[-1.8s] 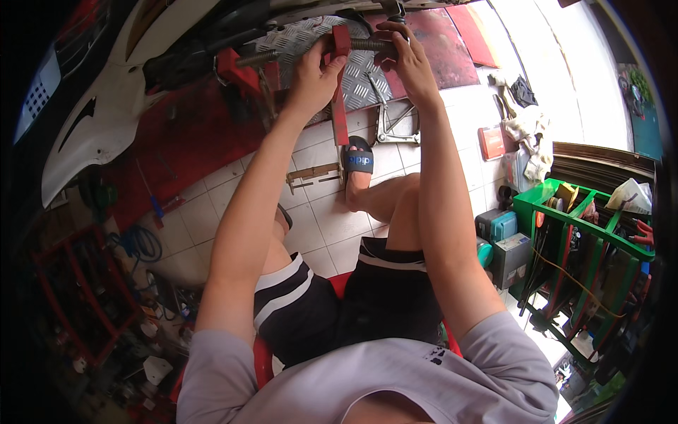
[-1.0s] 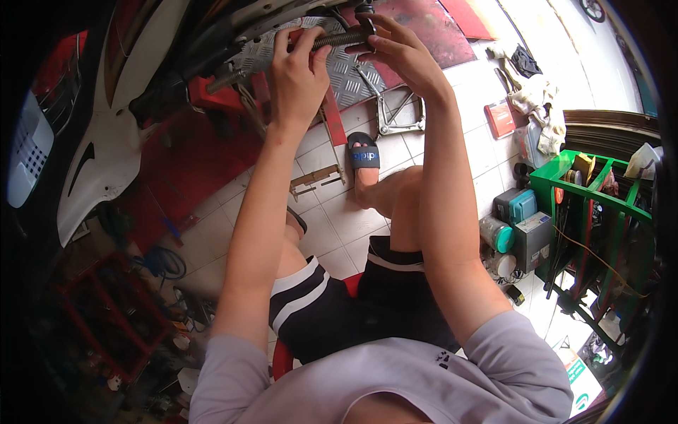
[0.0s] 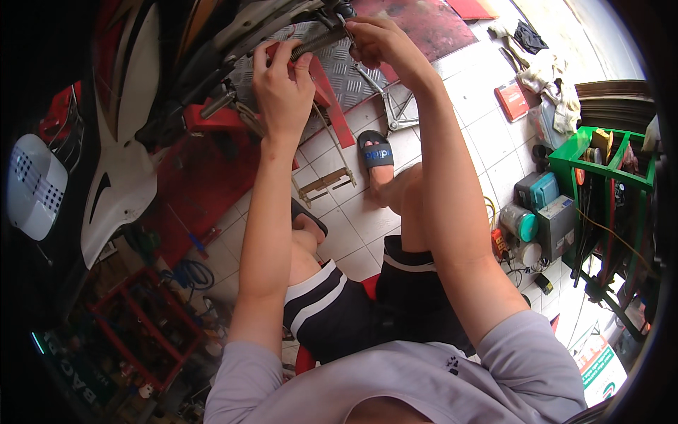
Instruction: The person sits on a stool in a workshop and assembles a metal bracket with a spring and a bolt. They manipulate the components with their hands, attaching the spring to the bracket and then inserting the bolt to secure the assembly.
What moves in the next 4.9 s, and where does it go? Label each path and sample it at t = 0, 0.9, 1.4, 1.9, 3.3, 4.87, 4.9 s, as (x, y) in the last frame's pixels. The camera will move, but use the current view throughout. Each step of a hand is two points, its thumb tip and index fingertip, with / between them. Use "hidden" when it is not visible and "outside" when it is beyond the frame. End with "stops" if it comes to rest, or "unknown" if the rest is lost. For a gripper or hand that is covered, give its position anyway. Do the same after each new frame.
left hand: (310, 53)/(300, 43) (308, 55)/(295, 37) (307, 58)/(298, 42) (308, 57)/(300, 42) (307, 68)/(280, 46) unknown
right hand: (347, 22)/(351, 44) (340, 27)/(343, 38) (354, 28)/(341, 22) (356, 12)/(354, 27) (385, 12)/(362, 44) (355, 25)/(353, 44) (357, 23)/(352, 42)

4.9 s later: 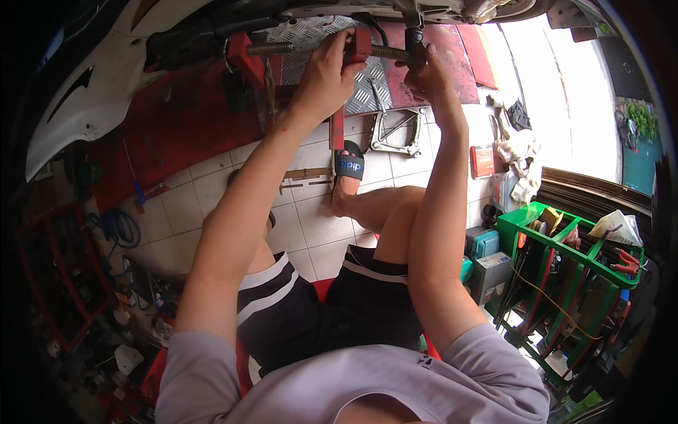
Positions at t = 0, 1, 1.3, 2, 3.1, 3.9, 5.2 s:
right hand: (423, 51)/(404, 62) (447, 54)/(408, 73) (454, 55)/(413, 69) (433, 55)/(406, 76) (439, 51)/(419, 74) (434, 49)/(410, 57) (442, 48)/(412, 65)

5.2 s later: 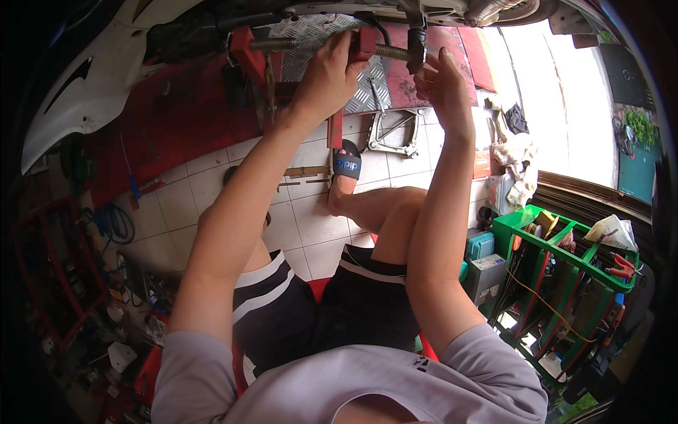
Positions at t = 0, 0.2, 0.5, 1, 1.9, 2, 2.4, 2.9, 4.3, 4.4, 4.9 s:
left hand: (367, 61)/(359, 37) (367, 61)/(359, 37) (367, 62)/(359, 38) (366, 61)/(358, 38) (369, 57)/(360, 41) (369, 57)/(359, 40) (368, 58)/(358, 38) (366, 58)/(355, 40) (352, 43)/(348, 36) stops

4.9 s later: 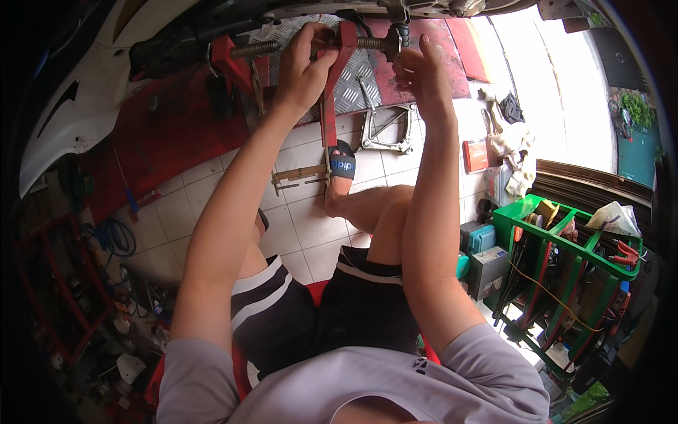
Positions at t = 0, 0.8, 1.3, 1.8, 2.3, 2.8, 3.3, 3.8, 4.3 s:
right hand: (428, 38)/(396, 59) (420, 43)/(393, 54) (424, 41)/(394, 56) (422, 40)/(393, 54) (416, 40)/(390, 59) (420, 37)/(391, 51) (414, 37)/(387, 52) (411, 38)/(391, 54) (395, 39)/(383, 41)

